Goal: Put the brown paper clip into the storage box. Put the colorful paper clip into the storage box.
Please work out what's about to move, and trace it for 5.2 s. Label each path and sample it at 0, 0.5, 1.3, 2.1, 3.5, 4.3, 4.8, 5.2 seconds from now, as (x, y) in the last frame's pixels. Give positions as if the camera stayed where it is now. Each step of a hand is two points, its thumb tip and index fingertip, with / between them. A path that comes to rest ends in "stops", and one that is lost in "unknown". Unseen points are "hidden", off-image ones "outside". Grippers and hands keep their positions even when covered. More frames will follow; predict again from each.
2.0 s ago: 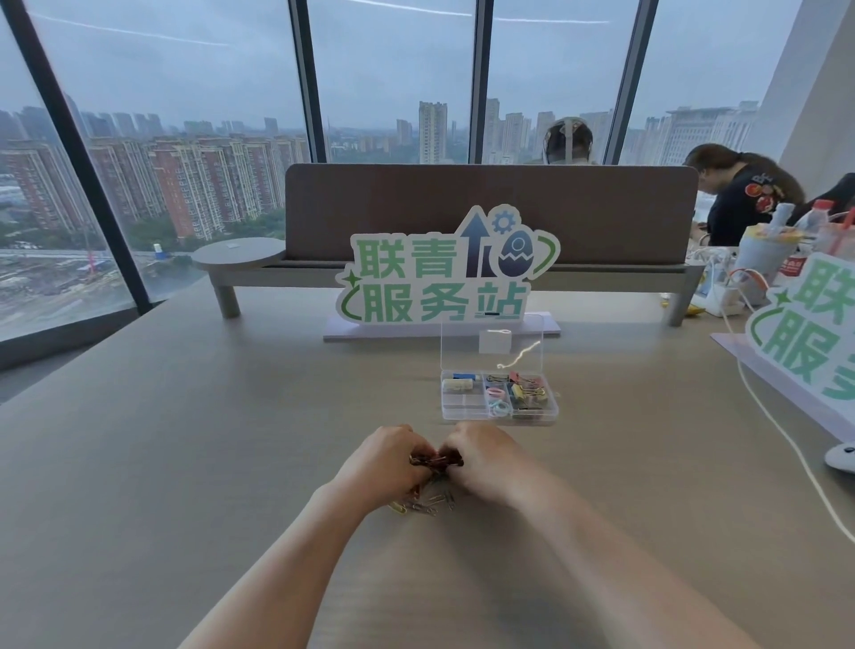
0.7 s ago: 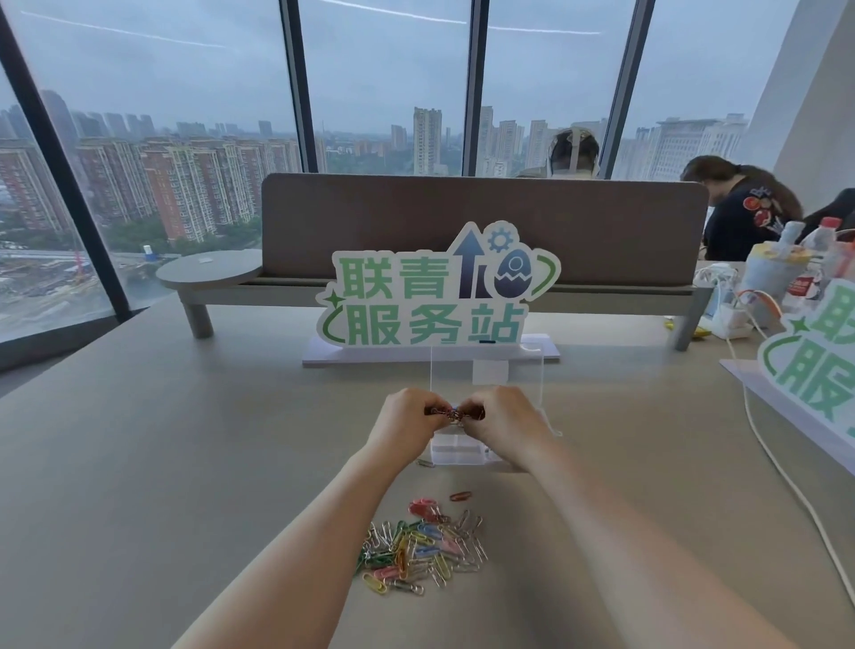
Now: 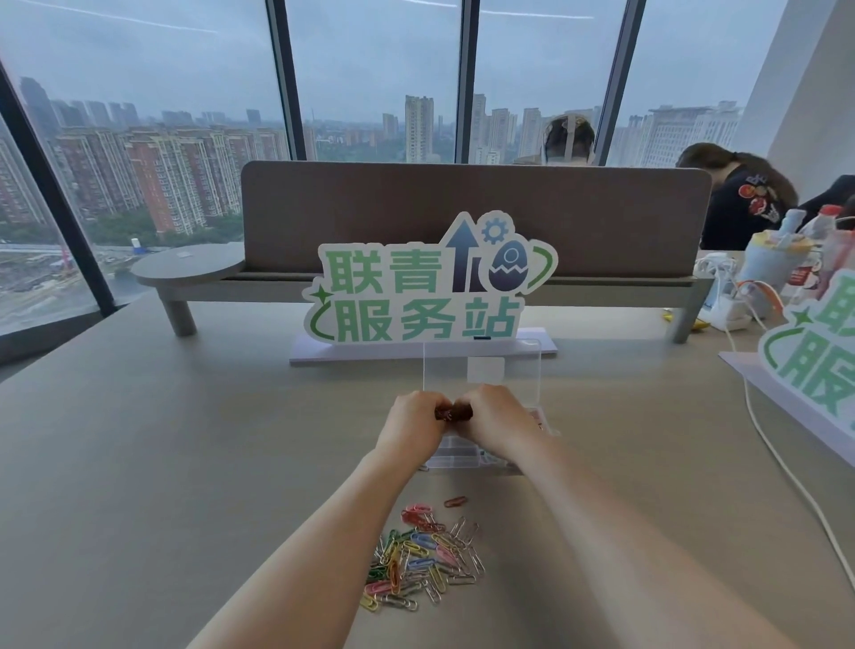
bunch of brown paper clips: (453, 412) (451, 432) (451, 432) (451, 432) hidden hidden hidden hidden
bunch of colorful paper clips: (419, 557) (419, 557) (419, 557) (411, 537) (439, 449) (451, 424) (453, 429) (457, 434)
left hand: (441, 419)/(450, 419) (417, 426)/(449, 403) (405, 499)/(442, 483) (404, 586)/(391, 507) (421, 463)/(426, 444) (444, 422)/(445, 410) (447, 438)/(458, 422) (429, 438)/(458, 420)
right hand: (452, 421)/(461, 433) (482, 412)/(458, 414) (470, 520)/(430, 506) (413, 582)/(431, 524) (458, 462)/(448, 463) (464, 435)/(463, 441) (456, 444)/(458, 448) (479, 439)/(460, 433)

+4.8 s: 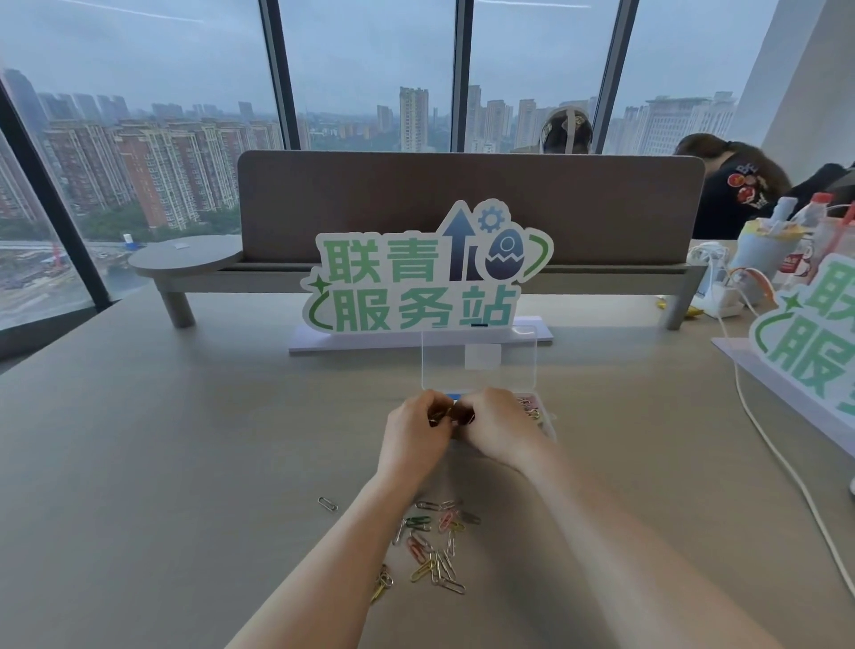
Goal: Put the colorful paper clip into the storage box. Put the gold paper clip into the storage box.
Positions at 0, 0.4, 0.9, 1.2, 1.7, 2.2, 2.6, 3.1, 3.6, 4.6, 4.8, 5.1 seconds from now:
bunch of gold and mixed paper clips: (427, 546) (427, 546) (427, 546) (427, 546) (427, 546) (427, 546) (410, 542) (402, 542) (402, 551) (410, 519) (409, 512) (407, 506)
left hand: (446, 422)/(456, 407) (428, 422)/(457, 405) (417, 424)/(452, 405) (403, 433)/(435, 417) (381, 481)/(399, 447) (376, 512)/(389, 466) (371, 590)/(378, 494) (350, 565)/(367, 489) (337, 585)/(373, 510) (411, 551)/(420, 513) (397, 527)/(412, 506) (388, 525)/(408, 512)
right hand: (455, 427)/(457, 432) (477, 423)/(459, 417) (479, 423)/(461, 423) (476, 441)/(452, 443) (468, 492)/(433, 473) (473, 517)/(445, 483) (435, 557)/(430, 520) (428, 525)/(399, 484) (448, 579)/(425, 500) (413, 541)/(421, 518) (421, 520)/(421, 522) (431, 525)/(429, 525)

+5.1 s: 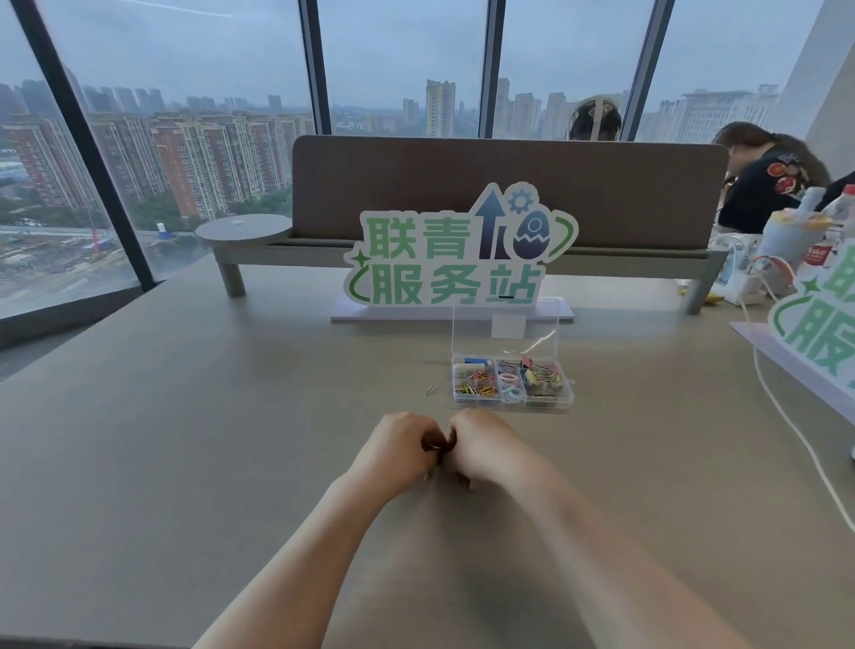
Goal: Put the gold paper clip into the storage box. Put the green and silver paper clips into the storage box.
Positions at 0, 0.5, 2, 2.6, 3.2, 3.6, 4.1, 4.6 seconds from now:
bunch of gold and mixed paper clips: (440, 444) (452, 419) (476, 381) (476, 381) (476, 381) (476, 381) hidden hidden
left hand: (423, 458)/(441, 449) (434, 422)/(444, 415) (446, 362)/(470, 358) (407, 394)/(431, 375) (420, 422)/(449, 420) (412, 468)/(443, 455) (409, 514)/(401, 456) (405, 472)/(417, 443)
right hand: (460, 461)/(458, 461) (470, 424)/(470, 427) (494, 361)/(479, 358) (484, 391)/(455, 392) (478, 436)/(442, 427) (472, 467)/(433, 451) (422, 510)/(440, 458) (440, 470)/(433, 438)

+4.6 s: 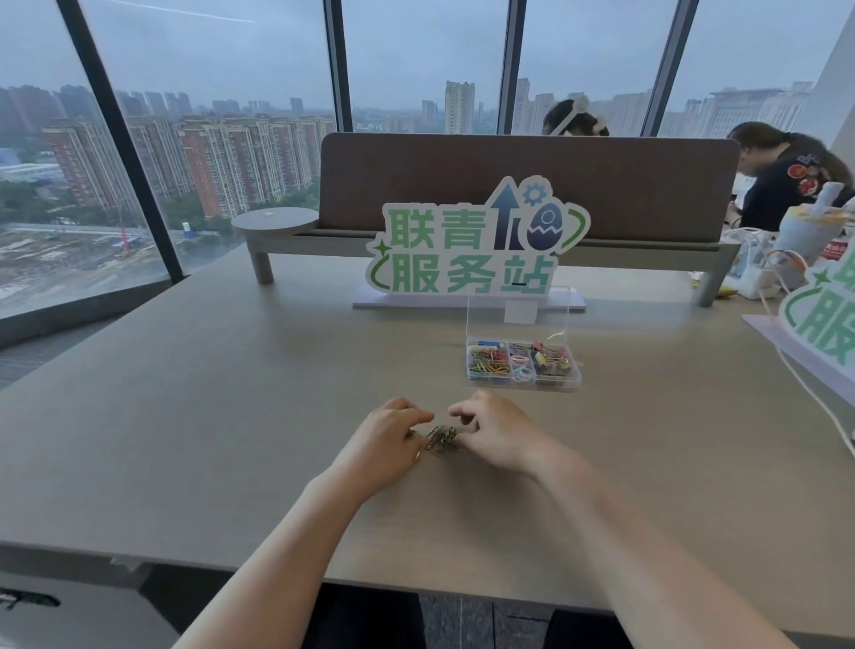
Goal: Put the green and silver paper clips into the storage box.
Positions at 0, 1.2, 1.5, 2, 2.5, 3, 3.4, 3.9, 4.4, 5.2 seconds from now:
bunch of green and silver paper clips: (441, 439) (427, 436) (435, 444) (433, 446) (432, 447) (430, 460) stops
left hand: (422, 436)/(433, 411) (436, 449)/(425, 419) (430, 446)/(423, 432) (427, 447)/(430, 444) (425, 442)/(426, 439) (454, 390)/(451, 391) (488, 356)/(484, 355) (480, 355)/(478, 358) (437, 410)/(433, 411) (412, 457)/(412, 452)
right hand: (454, 435)/(448, 408) (437, 441)/(437, 426) (448, 441)/(443, 434) (445, 438)/(443, 437) (452, 437)/(438, 440) (481, 374)/(481, 380) (496, 351)/(491, 356) (497, 353)/(495, 364) (445, 428)/(460, 425) (445, 449)/(448, 445)

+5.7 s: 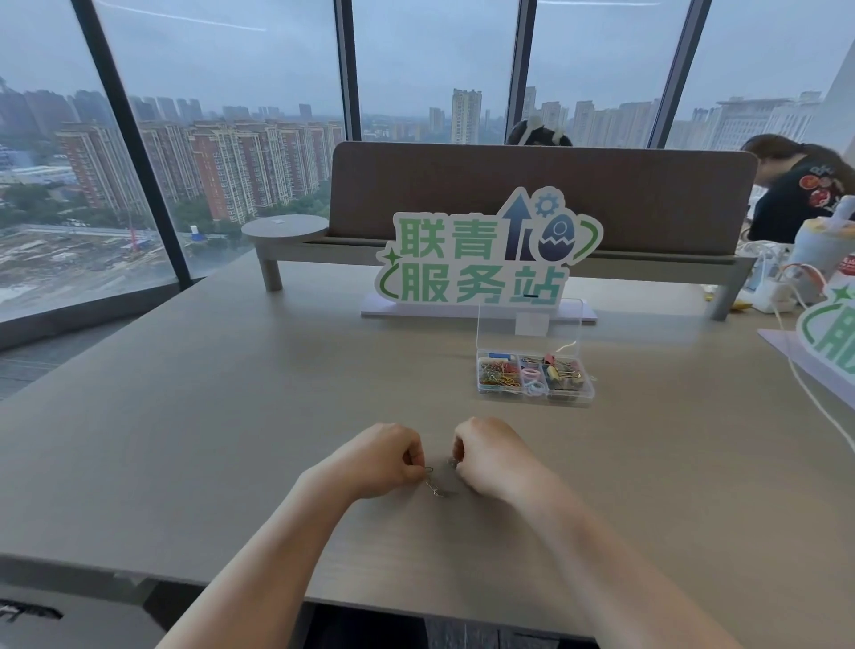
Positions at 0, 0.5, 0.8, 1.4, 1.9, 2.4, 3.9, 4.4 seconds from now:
bunch of green and silver paper clips: (436, 475) (429, 472) (430, 483) (424, 484) (422, 468) (421, 439) (500, 370) (502, 370)
left hand: (422, 467)/(418, 470) (417, 461)/(416, 464) (418, 477)/(425, 474) (413, 483)/(413, 480) (403, 480)/(408, 479) (403, 441)/(414, 427) (487, 371)/(482, 373) (495, 373)/(492, 375)
right hand: (461, 458)/(459, 455) (465, 469)/(465, 469) (457, 489)/(452, 489) (439, 487)/(437, 482) (442, 472)/(434, 477) (434, 441)/(426, 428) (510, 368)/(504, 368) (514, 370)/(505, 376)

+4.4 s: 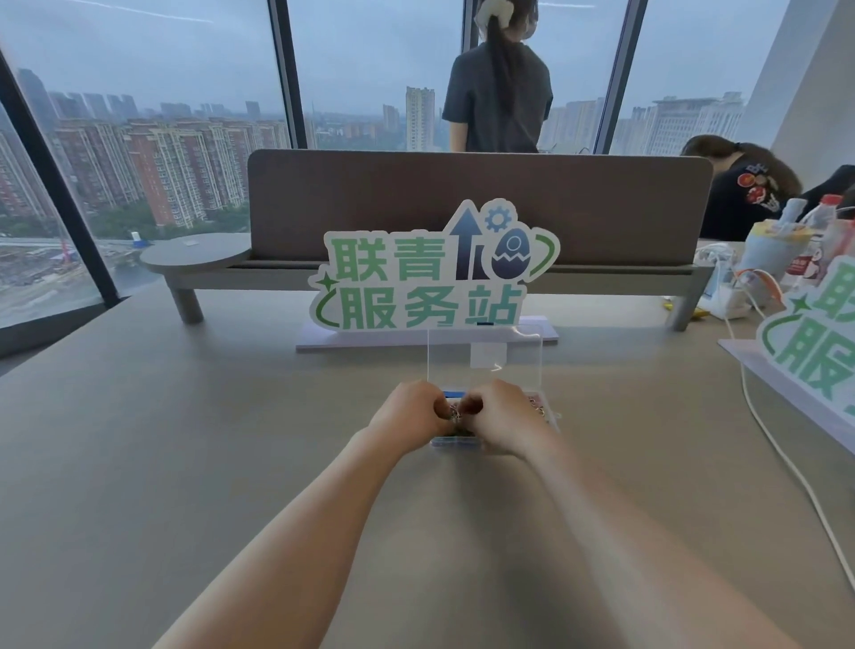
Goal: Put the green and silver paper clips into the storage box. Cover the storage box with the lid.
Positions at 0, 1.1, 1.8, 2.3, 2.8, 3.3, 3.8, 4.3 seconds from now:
clear plastic storage box with hinged lid: (492, 418) (489, 418) (461, 431) (463, 447) stops
left hand: (448, 422)/(445, 424) (424, 393)/(426, 366) (381, 371)/(399, 381) (402, 424)/(402, 424) (407, 452)/(409, 438) (408, 462)/(420, 443) (407, 469)/(443, 457) (429, 479)/(466, 470)
right hand: (470, 416)/(460, 426) (553, 385)/(538, 366) (536, 369)/(517, 388) (519, 409)/(526, 432) (513, 443)/(528, 447) (510, 457)/(512, 444) (506, 455)/(506, 459) (469, 476)/(494, 448)

